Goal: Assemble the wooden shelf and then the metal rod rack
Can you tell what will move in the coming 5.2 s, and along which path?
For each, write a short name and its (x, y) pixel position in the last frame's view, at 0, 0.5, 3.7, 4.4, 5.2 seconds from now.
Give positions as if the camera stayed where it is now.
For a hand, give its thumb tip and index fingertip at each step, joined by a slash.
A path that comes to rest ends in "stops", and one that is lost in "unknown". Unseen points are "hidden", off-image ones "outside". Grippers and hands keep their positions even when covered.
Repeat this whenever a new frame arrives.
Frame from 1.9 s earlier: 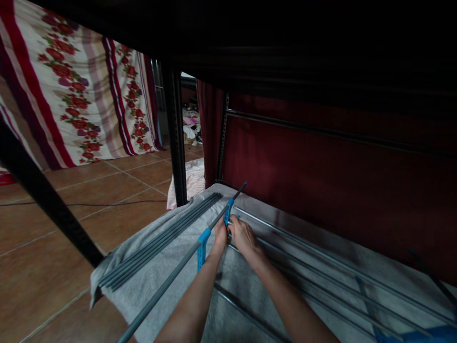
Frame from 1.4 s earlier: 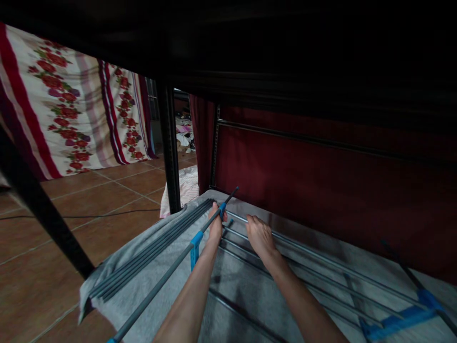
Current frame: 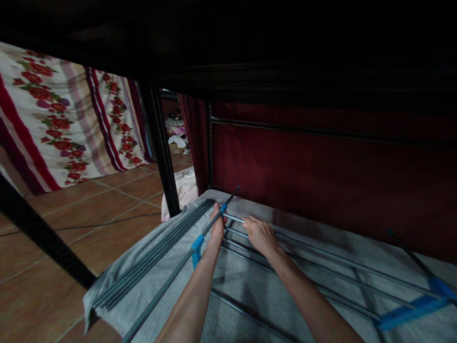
metal rod rack with blue plastic connectors: (289, 261) (288, 260) (280, 262) (279, 258) (278, 257)

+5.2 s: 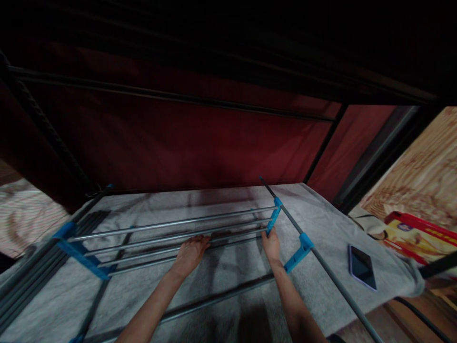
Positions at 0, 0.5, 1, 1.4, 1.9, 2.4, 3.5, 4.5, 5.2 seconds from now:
metal rod rack with blue plastic connectors: (199, 240) (198, 241) (198, 243) (197, 242) (195, 243) (196, 243) (196, 248) (190, 251) (186, 253)
left hand: (208, 244)/(210, 241) (207, 245)/(210, 241) (210, 262)/(219, 251) (210, 254)/(214, 250) (210, 252)/(215, 247) (210, 253)/(215, 248) (213, 259)/(216, 249) (184, 265)/(184, 266) (84, 285)/(85, 277)
right hand: (264, 231)/(265, 228) (264, 232)/(265, 228) (263, 241)/(263, 230) (264, 243)/(262, 232) unknown

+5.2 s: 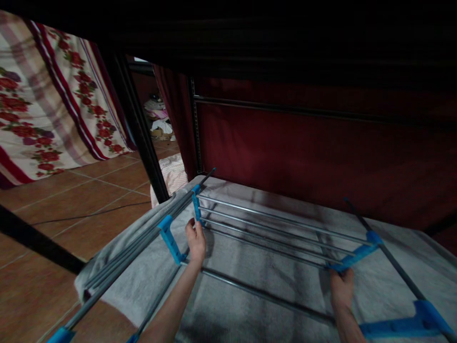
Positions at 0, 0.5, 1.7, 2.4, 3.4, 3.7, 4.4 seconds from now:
metal rod rack with blue plastic connectors: (253, 238) (265, 236) (263, 235) (259, 234) (260, 234) (261, 235) (256, 232)
left hand: (198, 224)/(198, 219) (202, 206)/(203, 213) (201, 194)/(200, 188) (202, 195)/(202, 188) stops
right hand: (332, 268)/(336, 265) (338, 266)/(339, 254) (360, 260)/(366, 251) (288, 227)/(285, 218) stops

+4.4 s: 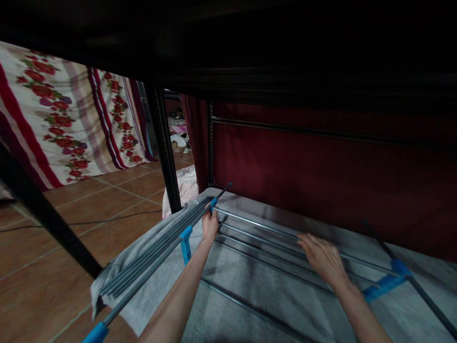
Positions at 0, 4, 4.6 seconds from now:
metal rod rack with blue plastic connectors: (268, 250) (274, 254) (277, 255)
left hand: (216, 209)/(218, 203) (218, 216)/(215, 214) (216, 223)/(219, 226)
right hand: (301, 245)/(296, 238) (339, 268)/(331, 257) (384, 290)/(384, 293)

